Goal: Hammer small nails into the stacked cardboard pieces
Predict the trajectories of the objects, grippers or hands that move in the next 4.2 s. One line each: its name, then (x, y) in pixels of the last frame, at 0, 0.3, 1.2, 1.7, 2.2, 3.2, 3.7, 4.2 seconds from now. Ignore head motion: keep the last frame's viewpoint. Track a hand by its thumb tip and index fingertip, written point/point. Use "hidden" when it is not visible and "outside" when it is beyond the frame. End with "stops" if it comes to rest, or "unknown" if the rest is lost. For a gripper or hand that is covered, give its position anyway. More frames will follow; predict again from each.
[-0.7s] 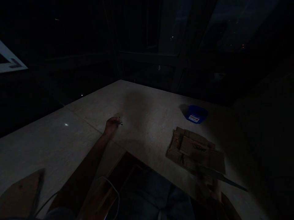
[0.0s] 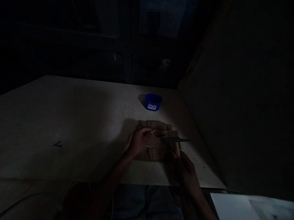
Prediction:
wooden-handled hammer: (177, 150) (176, 150) (177, 148) (173, 136) (171, 137) (174, 138) (175, 142) (177, 146)
small dark nail: (153, 131) (157, 132) (159, 132) (157, 133) (155, 134) (156, 134) (158, 133) (159, 134)
left hand: (154, 132)/(153, 132) (155, 135)/(156, 135) (155, 136)/(157, 136) (155, 136)/(157, 137) (154, 137)/(156, 138) (156, 137)/(158, 137) (158, 137)/(160, 135) (158, 136)/(159, 135)
right hand: (175, 154)/(171, 152) (174, 153)/(170, 153) (175, 151)/(171, 151) (173, 143)/(168, 140) (170, 143)/(166, 142) (174, 143)/(170, 142) (174, 146)/(170, 141) (177, 148)/(172, 144)

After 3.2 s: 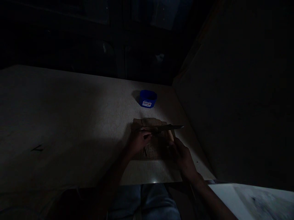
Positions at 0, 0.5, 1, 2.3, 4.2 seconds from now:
wooden-handled hammer: (170, 136) (170, 140) (173, 143) (172, 146) (182, 152)
left hand: (151, 135)/(153, 135) (154, 135)/(155, 133) (153, 134)/(155, 133) (152, 133)/(153, 133) (34, 155)/(44, 152)
right hand: (170, 142)/(166, 139) (170, 144)/(165, 139) (173, 146)/(167, 142) (172, 149)/(167, 153) (181, 154)/(179, 155)

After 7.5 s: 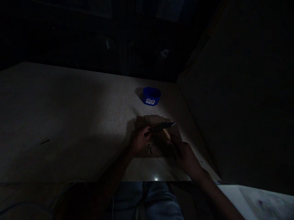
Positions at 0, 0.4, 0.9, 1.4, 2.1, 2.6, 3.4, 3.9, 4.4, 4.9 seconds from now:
wooden-handled hammer: (167, 134) (162, 135) (165, 133) (171, 133) (176, 142) (178, 145) (183, 147) (183, 144) (181, 147) (179, 145)
small dark nail: (45, 142) (45, 142) (45, 142) (45, 142) (45, 142) (45, 142) (45, 142) (40, 144) (91, 128) (150, 127)
left hand: (151, 133)/(153, 128) (151, 134)/(152, 126) (151, 134)/(153, 128) (154, 134)/(156, 130) (156, 132)/(157, 131) (156, 134)/(156, 128) (69, 146)/(67, 138) (40, 147)/(45, 144) (89, 131)/(90, 128) (152, 129)/(150, 128)
right hand: (168, 142)/(162, 135) (165, 143)/(159, 137) (166, 140)/(160, 133) (170, 137)/(166, 133) (175, 137)/(172, 138) (178, 140)/(174, 138) (184, 144)/(179, 142) (183, 145)/(179, 142) (181, 144)/(176, 142) (180, 142)/(174, 140)

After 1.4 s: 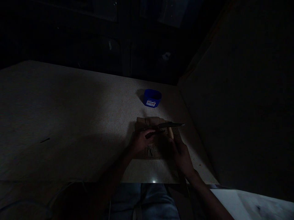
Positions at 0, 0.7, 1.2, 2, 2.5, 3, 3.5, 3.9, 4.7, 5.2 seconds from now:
wooden-handled hammer: (171, 135) (175, 144) (177, 147) (183, 150) (182, 147) (180, 150) (179, 148) (176, 149) stops
small dark nail: (45, 140) (45, 140) (45, 140) (45, 140) (40, 142) (92, 128) (150, 129) (152, 132) stops
left hand: (154, 136)/(156, 132) (156, 134)/(157, 133) (155, 136)/(156, 130) (69, 145)/(67, 137) (40, 145)/(46, 143) (90, 131)/(91, 128) (152, 131)/(150, 130) (152, 134)/(152, 133) stops
right hand: (170, 139)/(166, 136) (174, 140)/(171, 141) (178, 143)/(173, 141) (184, 147)/(179, 145) (182, 148)/(178, 144) (181, 146)/(176, 144) (179, 145)/(174, 143) (176, 143)/(171, 142) stops

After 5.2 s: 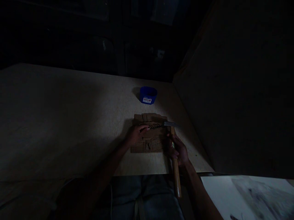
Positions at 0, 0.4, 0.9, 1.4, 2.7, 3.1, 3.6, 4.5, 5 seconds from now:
wooden-handled hammer: (173, 142) (173, 143) (170, 128) (169, 126) (162, 129) (172, 129) (185, 135) (190, 167) (191, 169)
stacked cardboard pieces: (151, 134) (151, 134) (151, 134) (151, 134) (151, 134) (151, 134) (151, 134) (154, 132) (172, 134)
left hand: (148, 129)/(150, 128) (149, 129)/(150, 128) (149, 129)/(151, 129) (148, 130)/(150, 131) (148, 131)/(146, 137) (148, 131)/(149, 134) (148, 130)/(149, 126) (137, 133)/(135, 123) (156, 132)/(155, 124)
right hand: (172, 136)/(168, 136) (172, 137)/(168, 135) (168, 135)/(166, 138) (166, 132)/(165, 135) (160, 135)/(156, 133) (169, 133)/(167, 136) (184, 138)/(181, 142) (191, 175)/(185, 174) (204, 186)/(193, 170)

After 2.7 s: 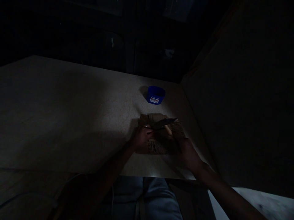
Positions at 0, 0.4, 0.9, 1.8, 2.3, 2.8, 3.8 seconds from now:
wooden-handled hammer: (169, 131) (179, 132) (193, 140) (197, 174) (200, 178) (155, 143) (152, 131)
stacked cardboard pieces: (159, 135) (159, 135) (159, 135) (160, 134) (180, 137) stops
left hand: (153, 132)/(151, 138) (154, 131)/(154, 135) (154, 131)/(155, 127) (142, 133)/(141, 123) (162, 134)/(161, 125) (146, 162)/(140, 152) (159, 181)/(154, 170)
right hand: (168, 137)/(162, 135) (177, 137)/(175, 139) (193, 143)/(189, 147) (197, 183)/(190, 181) (212, 196)/(199, 177) (161, 158)/(156, 144) (150, 140)/(150, 132)

